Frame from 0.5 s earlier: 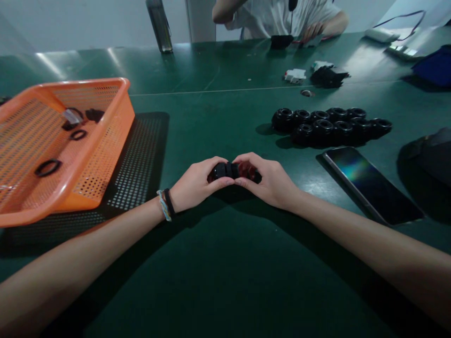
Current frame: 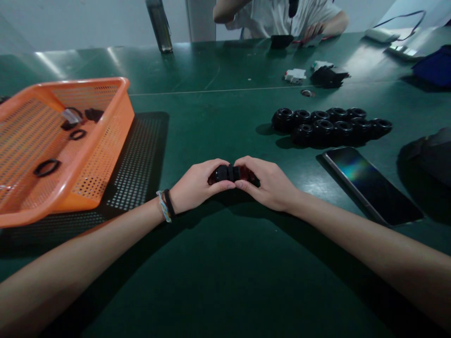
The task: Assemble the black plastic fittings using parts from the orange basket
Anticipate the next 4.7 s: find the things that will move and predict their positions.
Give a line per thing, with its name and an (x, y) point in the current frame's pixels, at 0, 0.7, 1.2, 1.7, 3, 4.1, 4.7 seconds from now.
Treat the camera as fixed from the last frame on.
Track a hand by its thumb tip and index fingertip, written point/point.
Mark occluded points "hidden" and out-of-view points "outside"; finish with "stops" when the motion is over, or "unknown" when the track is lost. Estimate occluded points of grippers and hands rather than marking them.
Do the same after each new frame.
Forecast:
left hand: (236, 184)/(231, 172) (237, 191)/(233, 173) (239, 188)/(234, 174) (242, 196)/(230, 170) (240, 193)/(228, 172) (239, 186)/(228, 179) (241, 191)/(227, 173)
right hand: (233, 182)/(234, 176) (232, 182)/(239, 185) (234, 185)/(228, 173) (233, 185)/(227, 174) (234, 185)/(230, 170) stops

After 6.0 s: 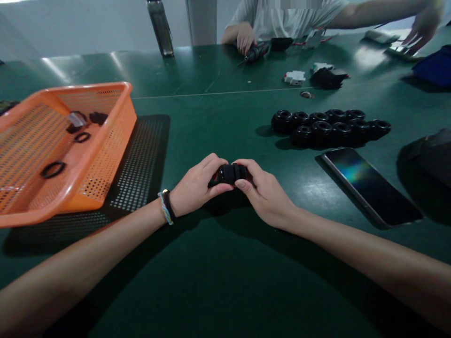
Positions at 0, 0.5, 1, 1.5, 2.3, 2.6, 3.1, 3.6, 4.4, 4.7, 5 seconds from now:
left hand: (238, 191)/(228, 172) (235, 182)/(226, 180) (236, 181)/(232, 175) (240, 186)/(231, 172) (237, 180)/(231, 177) (241, 184)/(231, 174) (234, 175)/(225, 180) (235, 178)/(231, 178) (239, 175)/(230, 183) (240, 180)/(231, 187) (238, 179)/(229, 182)
right hand: (234, 178)/(230, 171) (236, 184)/(230, 167) (236, 186)/(231, 168) (236, 176)/(232, 170) (235, 183)/(231, 167) (235, 176)/(232, 170) (233, 179)/(230, 164) (235, 180)/(230, 167) (239, 186)/(230, 167) (242, 187)/(233, 168) (237, 179)/(231, 166)

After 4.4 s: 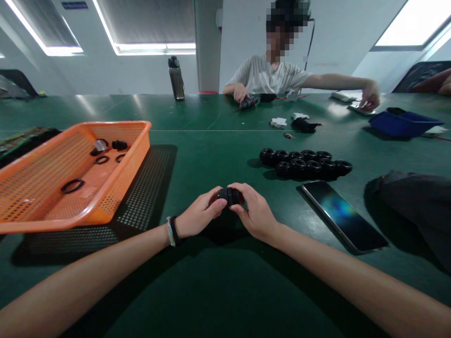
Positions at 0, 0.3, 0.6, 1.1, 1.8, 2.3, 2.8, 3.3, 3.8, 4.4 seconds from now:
black plastic fitting with cap: (229, 196) (229, 197) (228, 197) (226, 196) (229, 197) (226, 198) (220, 183) (261, 163) (279, 166) (281, 168)
left hand: (230, 199)/(225, 206) (232, 202)/(225, 210) (231, 202)/(224, 205) (232, 205)/(221, 203) (231, 202)/(223, 211) (229, 202)/(224, 205) (222, 190)/(220, 181) (263, 169)/(258, 160) (280, 172)/(271, 167) (244, 207)/(247, 196)
right hand: (230, 207)/(225, 191) (232, 208)/(226, 192) (229, 201)/(226, 191) (228, 198)/(225, 193) (232, 207)/(226, 193) (228, 200)/(225, 197) (234, 194)/(232, 182) (214, 248)/(197, 239) (212, 243)/(197, 238) (228, 220)/(215, 226)

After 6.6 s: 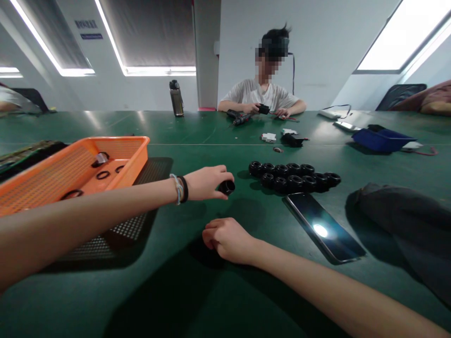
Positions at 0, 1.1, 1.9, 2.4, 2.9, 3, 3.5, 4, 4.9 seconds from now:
black threaded fitting body: (226, 187) (218, 202) stops
black domed cap nut: hidden hidden hidden hidden (107, 192) (107, 173) (200, 204) (199, 205) (198, 196)
left hand: (223, 197)/(228, 185) (130, 146)/(129, 136) unknown
right hand: (214, 242)/(209, 252) (213, 239)/(211, 253) (213, 239)/(211, 252) (215, 239)/(212, 252) (213, 238)/(211, 252) (213, 238)/(211, 252) (212, 240)/(209, 252) (225, 214)/(218, 216) (218, 207)/(217, 200)

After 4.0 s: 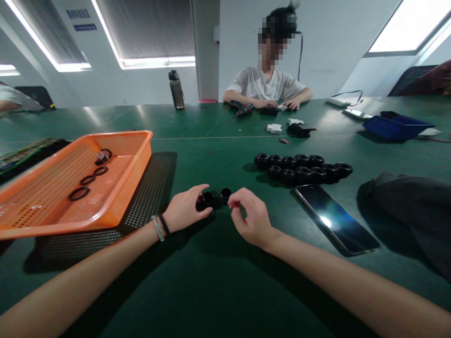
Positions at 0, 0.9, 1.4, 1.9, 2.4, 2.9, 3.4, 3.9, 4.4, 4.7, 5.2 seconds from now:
black domed cap nut: (206, 199) (204, 190) (209, 192) (214, 192) (212, 192) stops
left hand: (209, 208)/(209, 188) (208, 197)/(210, 183) (211, 200)/(213, 188) (217, 200)/(218, 187) (217, 202)/(218, 190) (216, 203)/(219, 192) stops
right hand: (234, 207)/(227, 210) (225, 200)/(225, 194) (229, 200)/(228, 191) (227, 199)/(227, 190) (225, 199)/(224, 190) (226, 203)/(220, 192) stops

